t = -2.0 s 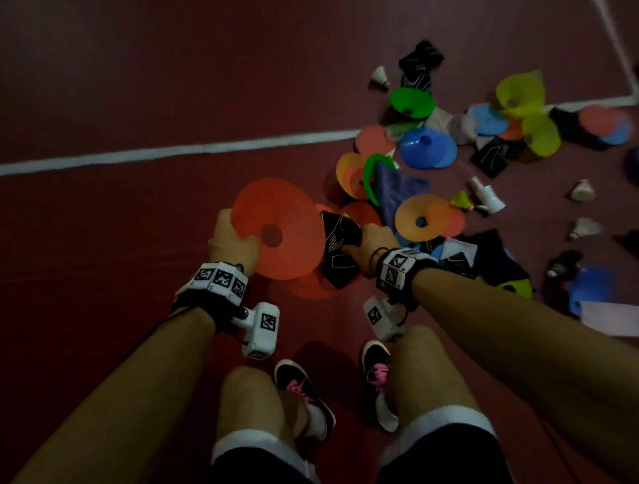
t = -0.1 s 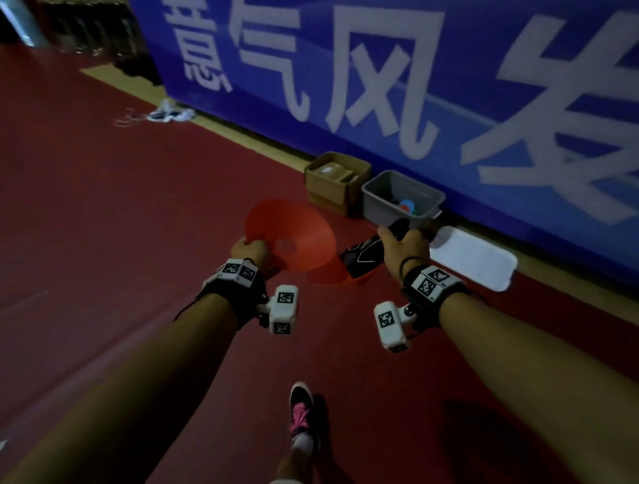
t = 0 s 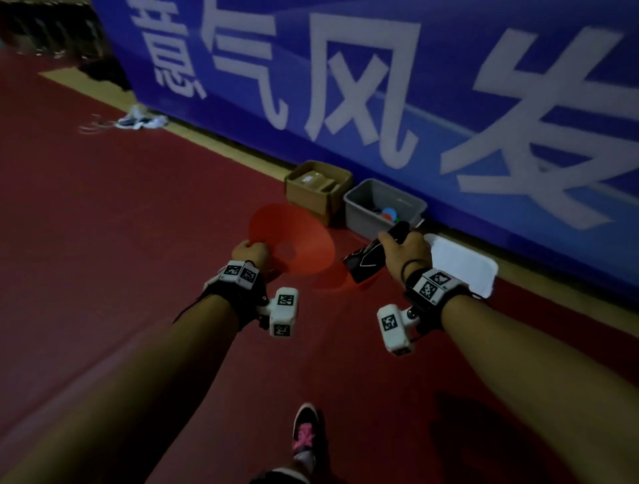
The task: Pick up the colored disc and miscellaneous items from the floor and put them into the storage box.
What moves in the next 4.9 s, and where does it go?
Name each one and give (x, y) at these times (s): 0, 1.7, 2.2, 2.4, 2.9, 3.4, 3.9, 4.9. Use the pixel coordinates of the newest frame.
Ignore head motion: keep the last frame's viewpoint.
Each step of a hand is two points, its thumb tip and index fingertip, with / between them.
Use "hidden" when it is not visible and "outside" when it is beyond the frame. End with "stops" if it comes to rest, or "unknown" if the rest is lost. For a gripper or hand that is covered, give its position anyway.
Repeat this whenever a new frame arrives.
orange cone disc: hidden (377, 148) (387, 161) (387, 161) hidden hidden hidden hidden
black sleeve with white lines: (371, 256) (402, 118) hidden hidden hidden hidden hidden hidden
right hand: (383, 232)/(389, 243) (406, 112)/(414, 115) (367, 100)/(372, 102) (335, 99)/(338, 101) (253, 145)/(259, 145) (159, 274)/(167, 277) outside unknown

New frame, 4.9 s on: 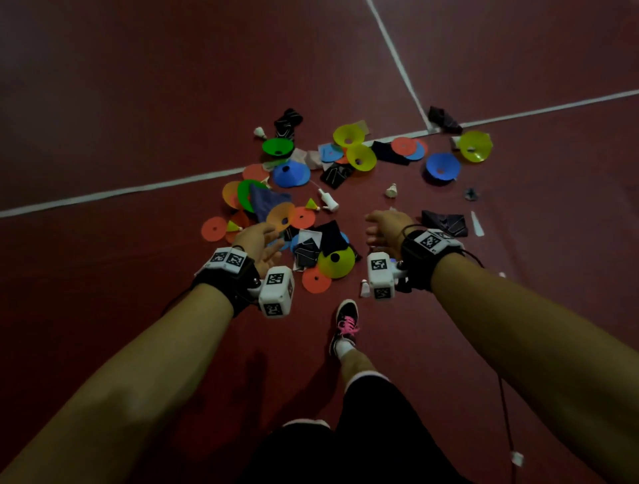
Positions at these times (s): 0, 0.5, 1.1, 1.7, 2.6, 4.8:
plain black cloth: (332, 237) (332, 237) (332, 237) (332, 237) (337, 205) (350, 139)
yellow cone disc: (336, 261) (336, 261) (336, 261) (336, 261) (329, 238) (323, 94)
left hand: (275, 228)/(279, 232) (291, 181)/(295, 183) (313, 210)/(314, 211) (317, 202)/(318, 203) (330, 210)/(330, 206) (318, 76)/(329, 71)
right hand: (364, 216)/(364, 221) (345, 194)/(348, 194) (333, 229)/(334, 233) (339, 244)/(350, 244) (332, 209)/(334, 205) (415, 95)/(414, 94)

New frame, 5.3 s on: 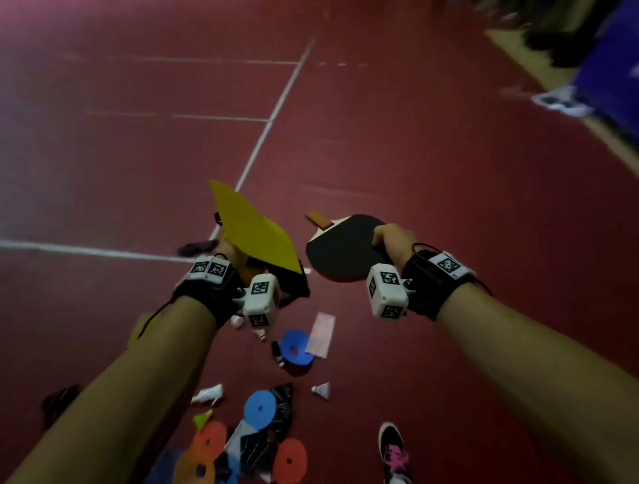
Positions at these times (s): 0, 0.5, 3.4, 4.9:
plain black cloth: (372, 307) (637, 250) outside hidden
yellow cone disc: (334, 298) outside outside outside
table tennis paddle: (346, 247) outside outside hidden
right hand: (374, 243)/(375, 244) outside outside outside

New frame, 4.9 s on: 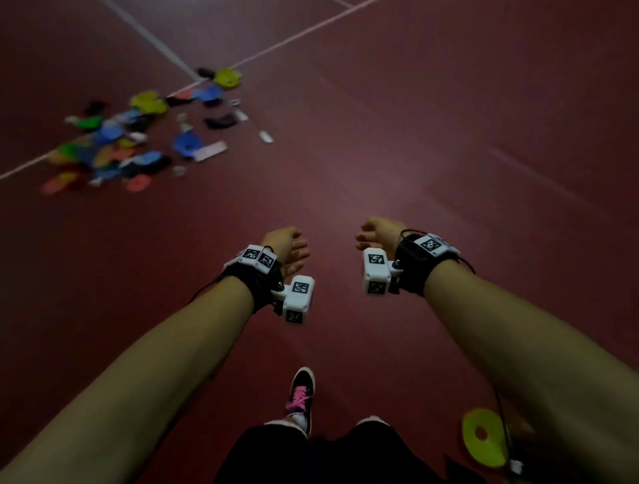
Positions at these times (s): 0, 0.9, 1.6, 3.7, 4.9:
white plastic shuttlecock: (180, 171) (180, 171) hidden hidden (157, 139)
left hand: (301, 232)/(306, 235) (57, 165)/(61, 164) (15, 80)/(23, 83) (148, 117)/(146, 115) (145, 126)/(141, 118)
right hand: (364, 228)/(362, 233) (106, 149)/(103, 151) (54, 66)/(56, 68) (174, 155)/(173, 153) (169, 133)/(167, 133)

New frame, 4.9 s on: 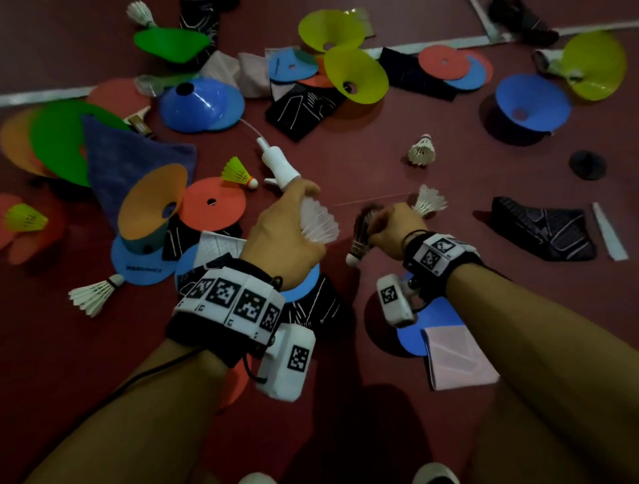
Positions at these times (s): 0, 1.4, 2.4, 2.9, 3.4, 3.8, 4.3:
black shuttlecock: (360, 242) (369, 221) (383, 221) (401, 228) (363, 221) (388, 246) (400, 254)
black shuttlecock: (371, 217) (385, 214) (371, 208) (398, 223) (357, 216) (374, 239) (394, 250)
white feather shuttlecock: (428, 202) (428, 202) (428, 202) (425, 201) (369, 191) (384, 226) (405, 243)
blue cone disc: (427, 324) (427, 324) (427, 324) (427, 324) (427, 324) (427, 324) (422, 311)
left hand: (322, 247)/(324, 194) (360, 244)/(363, 214) (382, 251)/(379, 185) (397, 253)/(390, 196) (359, 254)/(357, 200) (406, 271)/(389, 224) (417, 269)/(406, 221)
right hand: (374, 239)/(369, 237) (384, 230)/(378, 213) (376, 213)/(383, 202) (406, 220)/(411, 222) (380, 203)/(392, 189) (382, 242)/(382, 216) (429, 286)/(419, 270)

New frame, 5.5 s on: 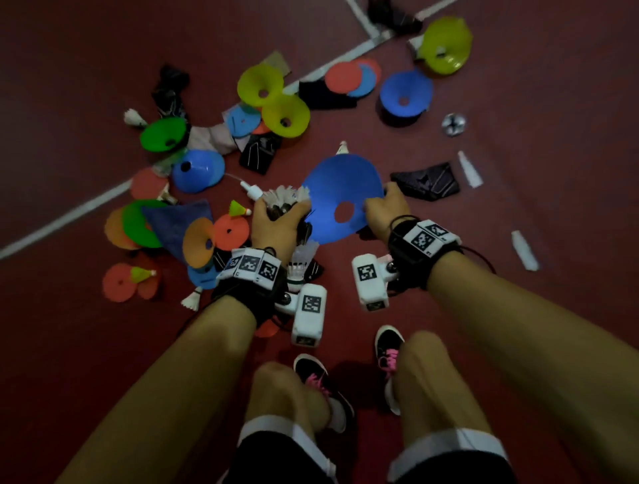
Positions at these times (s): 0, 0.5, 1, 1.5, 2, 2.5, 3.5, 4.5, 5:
white plastic shuttlecock: (302, 259) hidden hidden hidden hidden hidden outside stops
black shuttlecock: (302, 233) hidden hidden hidden hidden hidden outside stops
white feather shuttlecock: (286, 198) hidden hidden hidden hidden hidden outside stops
blue cone disc: (341, 198) hidden hidden hidden hidden hidden outside stops

